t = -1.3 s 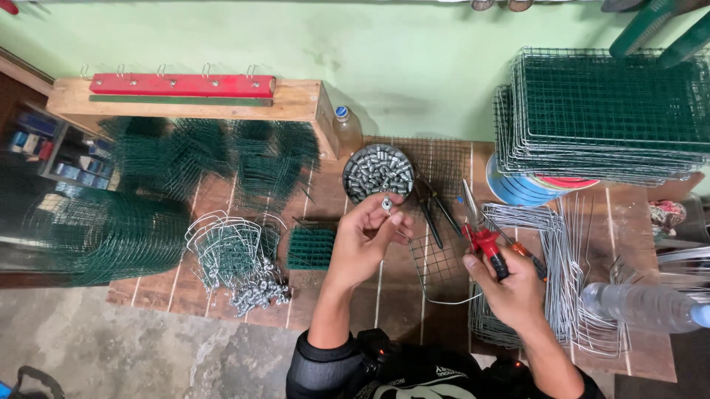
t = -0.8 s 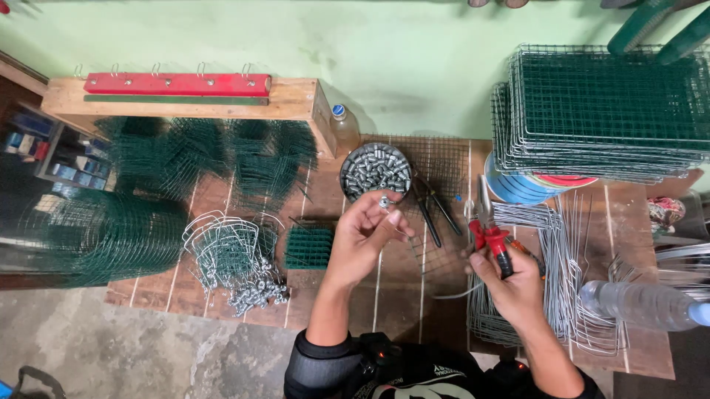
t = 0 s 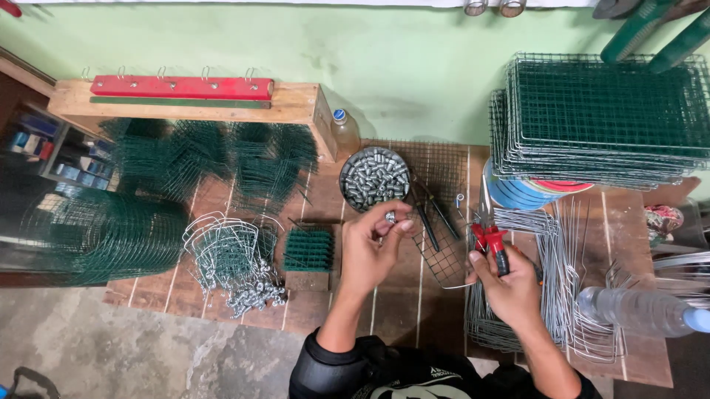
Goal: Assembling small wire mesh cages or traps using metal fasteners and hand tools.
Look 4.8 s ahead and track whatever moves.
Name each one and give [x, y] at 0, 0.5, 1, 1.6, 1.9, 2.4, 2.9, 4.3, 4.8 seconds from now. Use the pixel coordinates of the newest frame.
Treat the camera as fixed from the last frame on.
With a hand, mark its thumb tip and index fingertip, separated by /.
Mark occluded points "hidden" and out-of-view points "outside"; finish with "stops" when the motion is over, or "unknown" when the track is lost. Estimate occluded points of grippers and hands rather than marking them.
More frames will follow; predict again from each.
red-handled pliers: [488, 235] [503, 237] [505, 249] [497, 257] [492, 262] [493, 242] [453, 272] [429, 267] [429, 267]
small mesh panel with wire frame and metal weight: [440, 250] [445, 257] [444, 264] [440, 263] [436, 265] [442, 258] [412, 234] [340, 222] [312, 225]
left hand: [407, 221]/[406, 206] [390, 214]/[397, 195] [383, 211]/[399, 206] [388, 221]/[397, 209] [383, 223]/[393, 212] [396, 247]/[396, 224] [373, 238]/[365, 223] [328, 229]/[338, 209] [292, 220]/[297, 212]
right hand: [474, 256]/[477, 263] [481, 260]/[500, 278] [479, 263]/[485, 259] [472, 265]/[479, 263] [468, 268]/[478, 259] [478, 256]/[495, 274] [453, 288]/[465, 279] [377, 232]/[377, 229] [380, 248]/[372, 265]

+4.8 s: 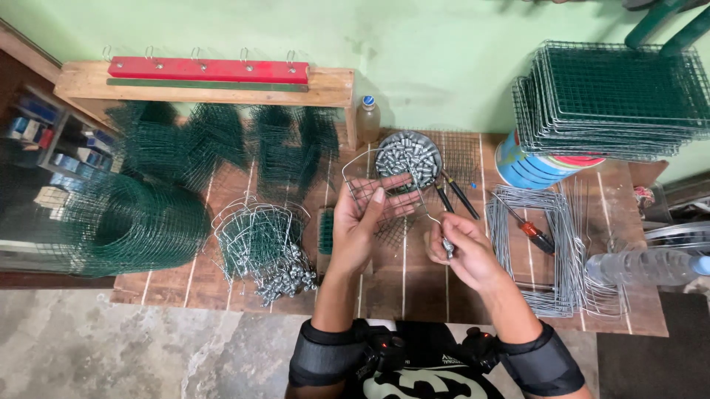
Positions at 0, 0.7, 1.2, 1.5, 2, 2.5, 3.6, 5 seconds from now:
small mesh panel with wire frame and metal weight: [386, 199] [394, 214] [378, 215] [382, 219] [377, 229] [374, 228] [282, 231] [270, 229]
left hand: [378, 192]/[380, 184] [392, 218]/[386, 209] [370, 210]/[365, 206] [375, 218]/[370, 211] [363, 223]/[375, 202] [354, 223]/[375, 209] [268, 263]/[262, 248] [257, 258]/[254, 253]
right hand: [447, 222]/[438, 239] [456, 234]/[437, 252] [442, 258]/[439, 239] [434, 256]/[434, 256] [432, 267]/[433, 263] [415, 270]/[423, 253] [311, 250]/[310, 249] [312, 269]/[313, 262]

